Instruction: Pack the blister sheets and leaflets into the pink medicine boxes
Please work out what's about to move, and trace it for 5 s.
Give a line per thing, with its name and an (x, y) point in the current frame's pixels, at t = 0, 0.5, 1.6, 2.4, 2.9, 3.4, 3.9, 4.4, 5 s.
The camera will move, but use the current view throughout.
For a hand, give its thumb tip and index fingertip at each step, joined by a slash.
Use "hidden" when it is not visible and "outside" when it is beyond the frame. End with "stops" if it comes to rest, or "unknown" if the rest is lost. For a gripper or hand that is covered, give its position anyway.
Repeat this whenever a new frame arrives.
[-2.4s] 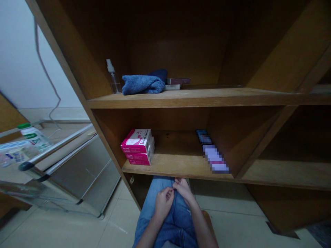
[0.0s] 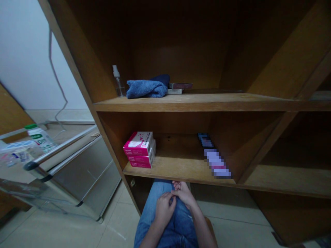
pink and white medicine box: (139, 142) (139, 142) (151, 148) (174, 158) stops
left hand: (174, 198)/(177, 198) (137, 174)/(136, 176) (136, 169)/(135, 174) (164, 172)/(164, 175) (163, 169)/(165, 171) (167, 172)/(167, 166) (167, 170)/(167, 165) (170, 174)/(170, 175) (170, 179)/(168, 169)
right hand: (172, 193)/(173, 184) (165, 181)/(162, 175) (160, 157)/(162, 150) (180, 162)/(184, 159) (178, 164)/(182, 157) (177, 164)/(180, 158) (177, 164)/(179, 157) (178, 171)/(178, 157) (182, 170)/(182, 157)

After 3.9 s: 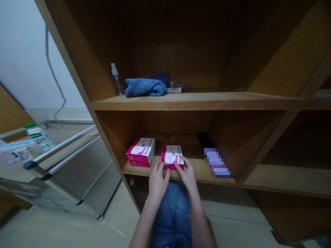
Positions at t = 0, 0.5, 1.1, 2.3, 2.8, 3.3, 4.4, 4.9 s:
left hand: (167, 169)/(166, 164) (170, 173)/(169, 174) (169, 178)/(168, 168) (163, 161)/(159, 155) (166, 158)/(165, 152) (166, 160)/(159, 149) (164, 157)/(159, 147) (165, 156)/(159, 148)
right hand: (176, 163)/(178, 156) (177, 170)/(177, 156) (181, 169)/(181, 156) (170, 178)/(168, 170) (168, 182)/(169, 169) (168, 180)/(168, 168) (176, 175)/(174, 171) (177, 174)/(175, 167)

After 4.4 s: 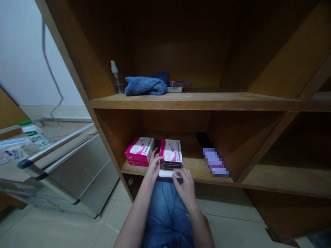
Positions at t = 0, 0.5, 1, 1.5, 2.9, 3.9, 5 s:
pink and white medicine box: (171, 152) (172, 151) (171, 152) (171, 152) (169, 152) (165, 150) (164, 150)
dark brown blister tray of vials: (171, 165) (170, 166) (171, 169) (172, 169) (195, 170) (184, 154) (184, 154)
right hand: (175, 175)/(173, 171) (176, 174)/(174, 166) (176, 178)/(175, 172) (179, 179)/(173, 166) (192, 181)/(199, 171) (188, 161)/(184, 151) (163, 175)/(162, 160)

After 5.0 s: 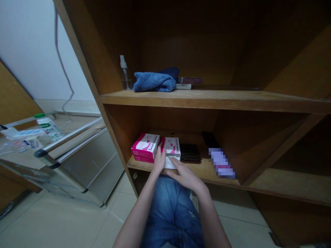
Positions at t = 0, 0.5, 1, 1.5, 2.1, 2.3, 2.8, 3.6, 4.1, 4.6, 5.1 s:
pink and white medicine box: (171, 147) (171, 148) (172, 148) (172, 157) stops
pink and white medicine box: (146, 145) (146, 145) (146, 145) (146, 145) (146, 145) (146, 145) (145, 145) (158, 143) (169, 142) stops
folded white paper leaflet: hidden (204, 147) (206, 153) (204, 156) (206, 159) stops
left hand: (165, 149)/(163, 142) (167, 151)/(164, 144) (168, 150)/(164, 144) (193, 162)/(193, 154) (187, 164)/(193, 156) (174, 158)/(175, 150) (139, 151)/(132, 145) (163, 153)/(158, 144) (166, 153)/(163, 147) (164, 147)/(157, 141) (165, 148)/(158, 142)
right hand: (168, 172)/(167, 158) (209, 167)/(209, 159) (200, 163)/(200, 161) (199, 164)/(200, 161) (202, 165)/(205, 159) (190, 161)/(191, 156) (148, 160)/(151, 149) (168, 156)/(168, 149) (173, 157)/(175, 148) stops

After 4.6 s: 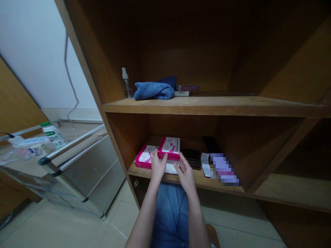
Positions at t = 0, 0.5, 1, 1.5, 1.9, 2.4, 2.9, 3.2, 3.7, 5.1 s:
left hand: (165, 153)/(158, 147) (166, 154)/(159, 148) (164, 152)/(160, 148) (164, 154)/(158, 148) (165, 156)/(157, 149) (165, 161)/(158, 153) (163, 164)/(160, 160) (170, 163)/(172, 159) (167, 168)/(164, 158) (163, 143)/(163, 142)
right hand: (174, 163)/(178, 152) (174, 163)/(178, 152) (172, 164)/(175, 154) (173, 165)/(178, 153) (172, 166)/(177, 153) (172, 166)/(173, 154) (174, 167)/(173, 160) (175, 166)/(172, 159) (168, 173)/(173, 157) (173, 163)/(172, 160)

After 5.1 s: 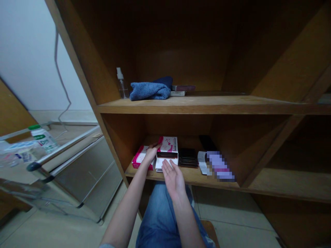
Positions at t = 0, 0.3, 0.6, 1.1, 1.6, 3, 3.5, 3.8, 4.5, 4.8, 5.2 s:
dark brown blister tray of vials: (167, 155) (167, 155) (167, 155) (163, 161) (164, 162) (188, 150) stops
right hand: (171, 163)/(170, 160) (172, 161)/(170, 159) (170, 159)/(170, 157) (167, 161)/(166, 159) (168, 163)/(171, 159) (190, 149)/(195, 143) (192, 152)/(198, 148) (193, 150)/(199, 145) (158, 158)/(160, 155) (161, 161)/(159, 157) (165, 158)/(161, 156)

